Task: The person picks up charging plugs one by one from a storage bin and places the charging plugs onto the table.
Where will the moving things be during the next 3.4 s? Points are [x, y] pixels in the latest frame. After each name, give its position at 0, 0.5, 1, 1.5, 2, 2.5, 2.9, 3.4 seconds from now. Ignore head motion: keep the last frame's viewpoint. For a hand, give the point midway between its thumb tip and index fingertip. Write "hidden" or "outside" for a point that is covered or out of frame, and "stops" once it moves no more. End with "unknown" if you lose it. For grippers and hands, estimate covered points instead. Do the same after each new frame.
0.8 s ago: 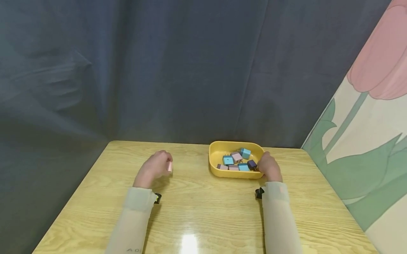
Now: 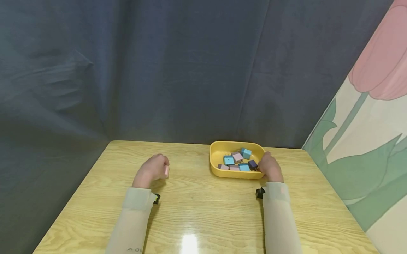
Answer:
pink charging plug: [167, 171] [165, 177] stops
left hand: [170, 169] [169, 178] [171, 180] [172, 174] [184, 166] [205, 154] [228, 155] [235, 163]

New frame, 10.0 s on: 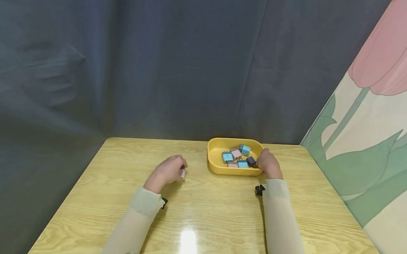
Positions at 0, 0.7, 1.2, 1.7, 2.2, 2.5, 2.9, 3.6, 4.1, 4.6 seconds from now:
left hand: [189, 173] [187, 176] [188, 177] [188, 174] [188, 177] [187, 176] [189, 174] [195, 171] [210, 167] [233, 165]

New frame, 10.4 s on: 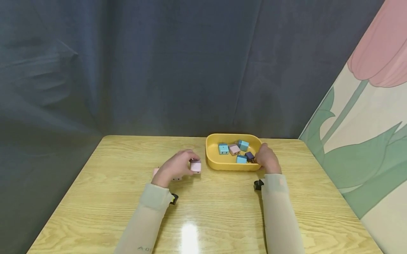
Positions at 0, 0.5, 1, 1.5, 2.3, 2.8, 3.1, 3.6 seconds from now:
left hand: [201, 166] [199, 170] [199, 172] [199, 173] [199, 172] [200, 170] [201, 167] [222, 153]

